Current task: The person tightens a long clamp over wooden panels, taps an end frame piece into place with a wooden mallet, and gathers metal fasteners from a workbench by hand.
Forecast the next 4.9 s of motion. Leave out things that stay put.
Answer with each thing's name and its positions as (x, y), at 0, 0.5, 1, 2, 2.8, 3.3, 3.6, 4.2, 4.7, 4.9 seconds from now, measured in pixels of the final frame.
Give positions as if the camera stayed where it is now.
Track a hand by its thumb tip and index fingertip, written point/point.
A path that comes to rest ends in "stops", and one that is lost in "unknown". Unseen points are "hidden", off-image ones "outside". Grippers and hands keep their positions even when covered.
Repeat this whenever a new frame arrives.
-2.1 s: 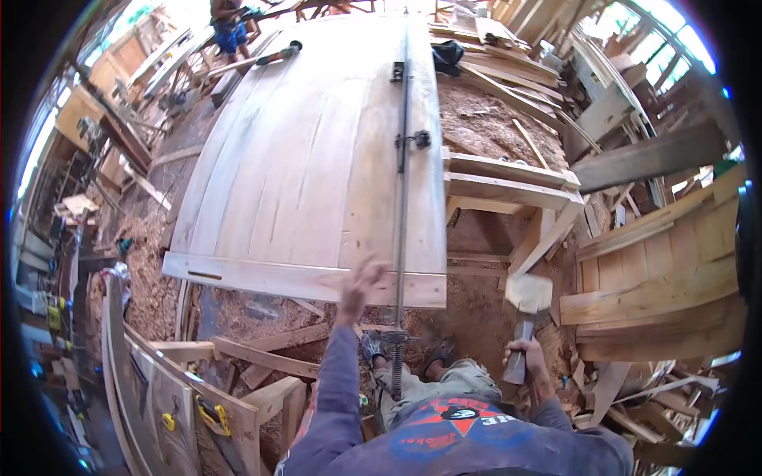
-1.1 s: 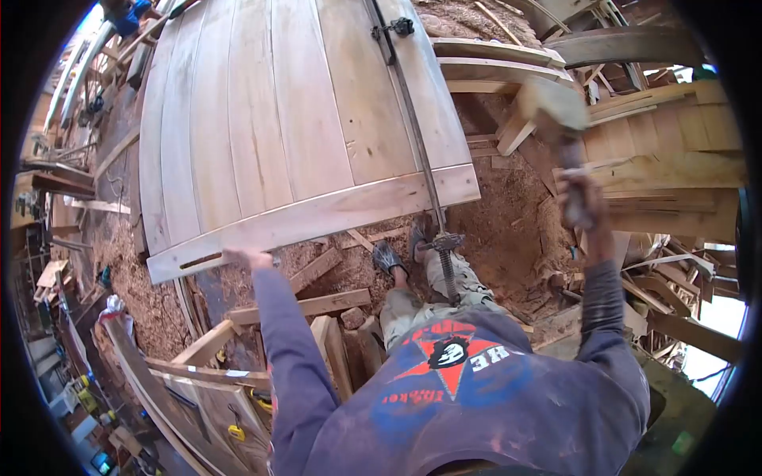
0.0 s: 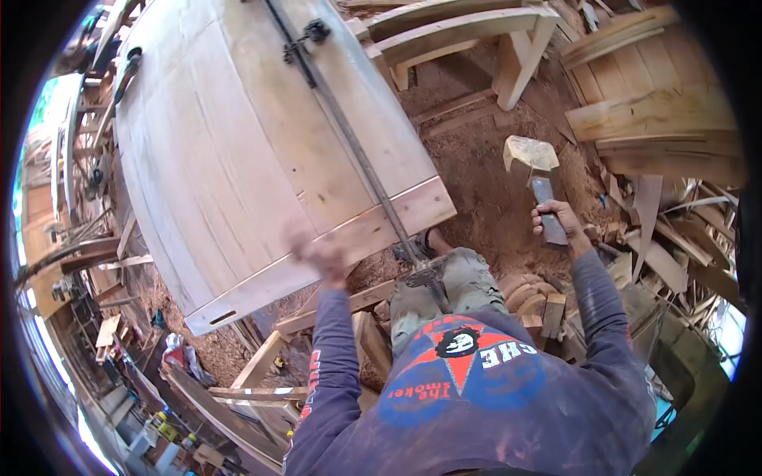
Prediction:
wooden mallet: (537, 176) (528, 280) (486, 252) (231, 174) stops
left hand: (318, 232)/(303, 226) (456, 204)/(449, 200) (289, 252)/(280, 238) (190, 316)/(191, 329) (197, 324)/(208, 318) (189, 346)/(197, 344) (175, 352)/(178, 347) (174, 358)/(175, 352) (144, 339)/(149, 334) (144, 322)/(148, 317)
right hand: (541, 207)/(538, 209) (524, 296)/(521, 298) (472, 305)/(477, 287) (264, 285)/(245, 271) (226, 284)/(214, 276) (170, 282)/(163, 281) (159, 297)/(157, 287) (164, 297)/(169, 291) stops

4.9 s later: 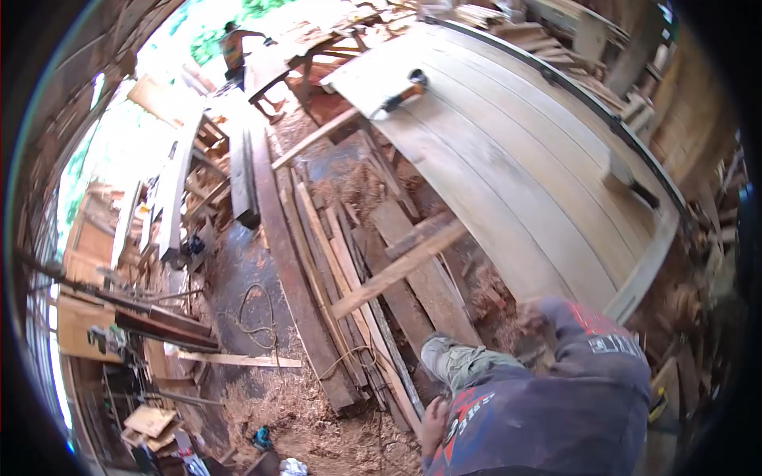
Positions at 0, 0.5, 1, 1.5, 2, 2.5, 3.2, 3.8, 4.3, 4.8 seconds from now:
left hand: (440, 406)/(435, 402) (382, 438)/(385, 443) (305, 405)/(308, 409) (218, 404)/(224, 406) (244, 413)/(252, 416) (162, 414)/(164, 412) (149, 426)/(150, 425) (160, 430)/(162, 431) (135, 386)/(138, 388) (138, 366)/(139, 367)
right hand: (523, 329)/(527, 323) (473, 330)/(476, 326) (335, 308)/(339, 303) (231, 309)/(234, 309) (195, 321)/(197, 319) (139, 404)/(140, 404) (132, 398)/(131, 396) (128, 386)/(133, 388) (134, 383)/(135, 385) (133, 372)/(135, 374)

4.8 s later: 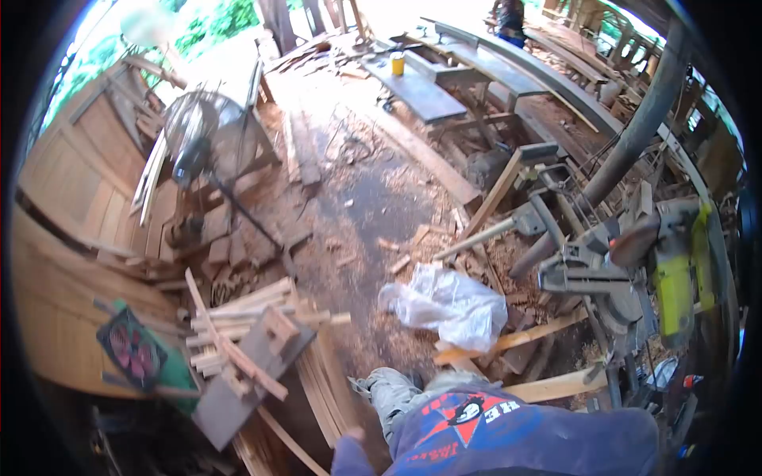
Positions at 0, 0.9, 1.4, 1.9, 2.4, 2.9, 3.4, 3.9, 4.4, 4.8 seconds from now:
bunch of dark metal fasteners: hidden hidden (383, 67) (383, 67) (380, 70) (380, 70) (387, 62) (382, 61) (360, 68) (353, 77)
left hand: (362, 433)/(362, 434) (327, 134)/(328, 134) (319, 157)/(316, 164) (341, 92)/(343, 97) (358, 72)/(364, 72) (353, 71)/(358, 74) (380, 53)/(386, 53) (381, 53)/(386, 53) (363, 55)/(368, 58) (355, 65)/(359, 67)
right hand: (550, 416)/(554, 415) (420, 157)/(436, 154) (371, 75)/(380, 68) (372, 62)/(386, 57) (372, 61)/(375, 58) (374, 60)/(376, 59) (385, 47)/(384, 48) (377, 46)/(378, 46) (376, 60)/(390, 60) (377, 59)/(380, 57)

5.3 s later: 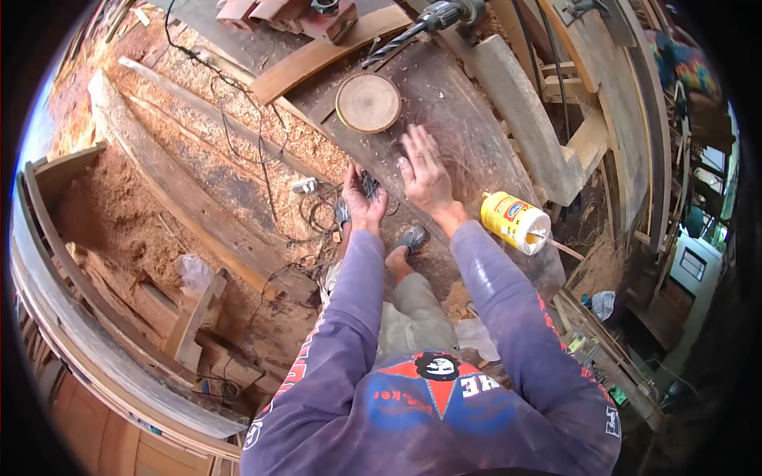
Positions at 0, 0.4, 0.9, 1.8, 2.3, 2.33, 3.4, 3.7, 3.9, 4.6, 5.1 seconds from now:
bunch of dark metal fasteners: (368, 186) (360, 175) (375, 187) (366, 185) (390, 244) (410, 252) hidden hidden hidden hidden (499, 443)
left hand: (349, 164)/(358, 160) (348, 160)/(360, 154) (352, 160)/(361, 148) (349, 162)/(358, 156) (399, 227)/(407, 242) (422, 238)/(429, 252) (508, 433)/(511, 431) (508, 438)/(509, 435) (516, 442)/(516, 440) (499, 456)/(493, 460) (504, 451)/(502, 454)
right hand: (403, 162)/(411, 134) (376, 199)/(366, 185) (392, 178)/(402, 147) (429, 213)/(429, 193) (423, 234)/(406, 239) (432, 237)/(417, 243) (505, 422)/(514, 418) (501, 431)/(509, 427) (504, 433)/(510, 430) (500, 462)/(501, 461) (506, 457)/(506, 457)

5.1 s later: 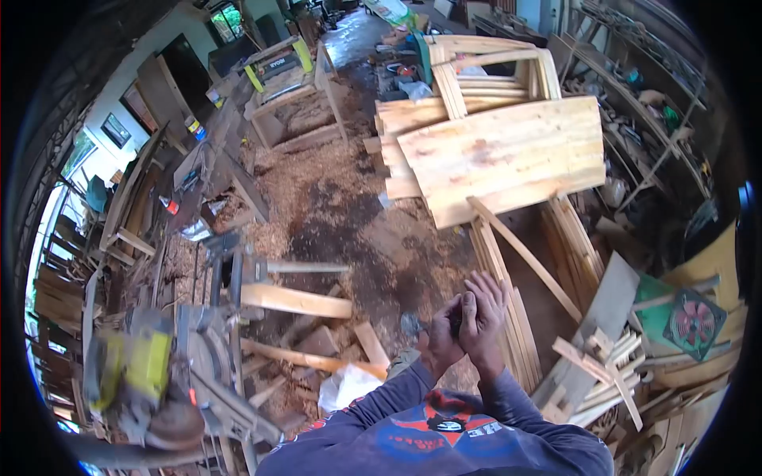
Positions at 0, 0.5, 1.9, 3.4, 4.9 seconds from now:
bunch of dark metal fasteners: (455, 319) hidden (162, 230) (109, 277) (105, 252)
left hand: (456, 298)/(472, 295) (310, 161)/(315, 156) (156, 237)/(156, 233) (108, 277)/(107, 277) (105, 251)/(103, 252)
right hand: (469, 297)/(466, 285) (304, 163)/(300, 160) (173, 190)/(176, 192) (145, 239)/(150, 238) (152, 236)/(154, 235)

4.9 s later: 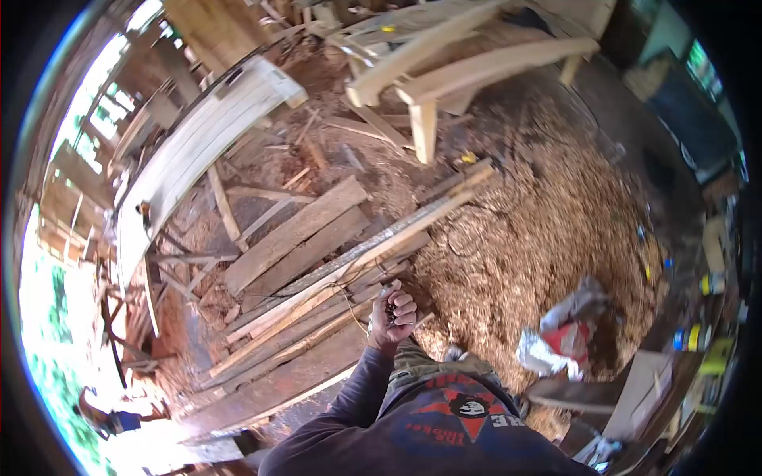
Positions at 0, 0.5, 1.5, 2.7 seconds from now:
bunch of dark metal fasteners: (392, 311) (235, 262) (241, 119) (247, 104)
left hand: (394, 285)/(386, 303) (229, 241)/(227, 249) (238, 113)/(234, 117) (240, 107)/(242, 105)
right hand: (518, 409)/(521, 407) (433, 223)/(435, 232) (311, 101)/(314, 105) (344, 40)/(349, 34)

